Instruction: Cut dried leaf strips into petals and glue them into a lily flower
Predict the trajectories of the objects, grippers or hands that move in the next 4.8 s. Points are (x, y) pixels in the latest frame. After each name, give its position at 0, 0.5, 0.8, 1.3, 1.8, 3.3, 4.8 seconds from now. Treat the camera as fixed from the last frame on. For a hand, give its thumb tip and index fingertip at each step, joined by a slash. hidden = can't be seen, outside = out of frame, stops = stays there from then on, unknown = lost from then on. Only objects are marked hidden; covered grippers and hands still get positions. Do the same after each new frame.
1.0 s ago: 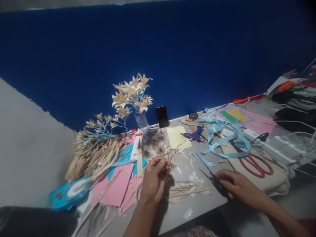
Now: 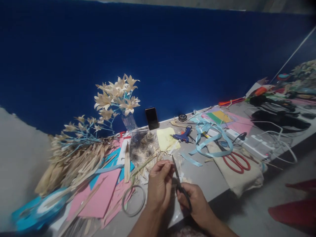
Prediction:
black-handled scissors: (179, 184) (202, 177) (196, 175) (195, 172) hidden (194, 176) (194, 176)
small dried leaf petal piece: (171, 164) (177, 175) (177, 183) (165, 196) (173, 189) (158, 175) (158, 181)
left hand: (171, 163)/(168, 164) (177, 172)/(173, 175) (179, 183)/(176, 184) (165, 200)/(165, 197) (172, 189)/(172, 192) (155, 171)/(159, 170) (157, 176)/(156, 185)
right hand: (175, 195)/(182, 205) (204, 182)/(207, 179) (202, 181)/(203, 173) (203, 183)/(201, 174) (183, 184)/(177, 178) (158, 177)/(158, 185) (158, 186)/(162, 191)

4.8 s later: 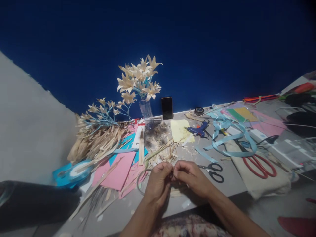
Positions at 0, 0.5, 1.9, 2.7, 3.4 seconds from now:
small dried leaf petal piece: (173, 169) (172, 167) (176, 167) (174, 162) (158, 158)
left hand: (174, 164)/(171, 172) (170, 162)/(174, 163) (176, 166)/(175, 172) (175, 161)/(173, 162) (158, 155)/(158, 161)
right hand: (174, 173)/(177, 178) (173, 168)/(173, 173) (177, 167)/(177, 169) (174, 163)/(176, 169) (193, 155)/(193, 160)

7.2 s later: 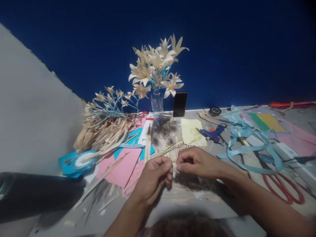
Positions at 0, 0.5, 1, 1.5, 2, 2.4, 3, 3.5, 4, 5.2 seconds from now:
small dried leaf petal piece: (172, 164) (176, 169) (178, 163) (177, 160) (180, 159) (179, 154) (178, 148) (177, 147) (174, 145) (180, 177)
left hand: (174, 163)/(171, 168) (174, 168)/(171, 170) (180, 168)/(176, 170) (178, 161)/(177, 162) (177, 159)/(176, 162) (178, 165)/(180, 169) (179, 145)/(180, 151) (175, 147)/(172, 151) (172, 145)/(170, 151) (181, 167)/(178, 169)
right hand: (178, 168)/(180, 173) (181, 166)/(173, 164) (182, 159)/(181, 161) (180, 158)/(176, 159) (188, 155)/(185, 157) (198, 148)/(197, 150) (180, 147)/(179, 150) (183, 132)/(180, 131) (181, 127)/(182, 128) (183, 178)/(183, 173)

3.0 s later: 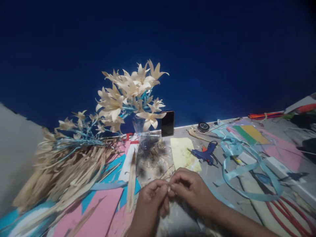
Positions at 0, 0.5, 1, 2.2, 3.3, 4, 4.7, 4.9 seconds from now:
small dried leaf petal piece: (169, 188) (168, 185) (164, 182) outside outside (177, 235) outside outside
left hand: (170, 185)/(172, 191) (166, 187)/(163, 189) (162, 184)/(159, 191) (174, 236)/outside outside (176, 235)/(170, 224) (178, 236)/(172, 234) outside/(173, 233)
right hand: (172, 186)/(170, 190) (174, 157)/(171, 156) (172, 151)/(173, 152) outside outside/(191, 229) (178, 232)/(183, 223) outside/(182, 232) outside/(180, 234)

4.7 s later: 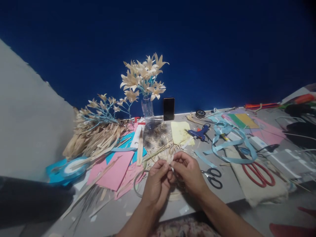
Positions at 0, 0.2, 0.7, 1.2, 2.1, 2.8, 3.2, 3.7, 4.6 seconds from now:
small dried leaf petal piece: (171, 166) (171, 165) (169, 162) (172, 163) (179, 170) (172, 162) (170, 161) (169, 162) (172, 162)
left hand: (170, 163)/(167, 166) (171, 163)/(168, 166) (172, 166)/(169, 166) (175, 167)/(173, 171) (179, 175)/(174, 178) (173, 165)/(169, 169) (172, 165)/(170, 169) (170, 165)/(166, 168) (171, 161)/(167, 165)
right hand: (169, 163)/(173, 163) (169, 161)/(172, 164) (169, 162)/(172, 167) (179, 152)/(173, 163) (179, 162)/(179, 169) (176, 164)/(178, 164) (174, 163)/(175, 166) (171, 167)/(170, 164) (183, 151)/(183, 155)

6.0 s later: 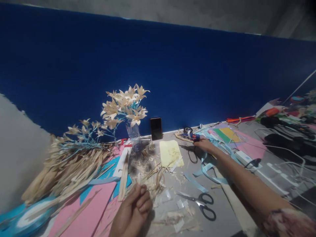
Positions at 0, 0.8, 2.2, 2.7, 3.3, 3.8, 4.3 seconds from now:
blue hot glue gun: (191, 137) (183, 177) (185, 186) (185, 186) (188, 145) (188, 155) (188, 155)
small dried leaf petal piece: (139, 179) (151, 177) (153, 184) (154, 185) (155, 184) (154, 181) (152, 185)
left hand: (141, 187)/(138, 192) (153, 184)/(152, 189) (154, 192)/(152, 197) (154, 193)/(152, 198) (156, 191)/(153, 197) (154, 185)/(153, 188) (151, 191)/(151, 191)
right hand: (192, 142)/(190, 141) (183, 191)/(182, 188) (187, 197)/(193, 197) (186, 196)/(192, 196) (197, 148)/(193, 146) (163, 181)/(162, 180) (153, 185)/(158, 191)

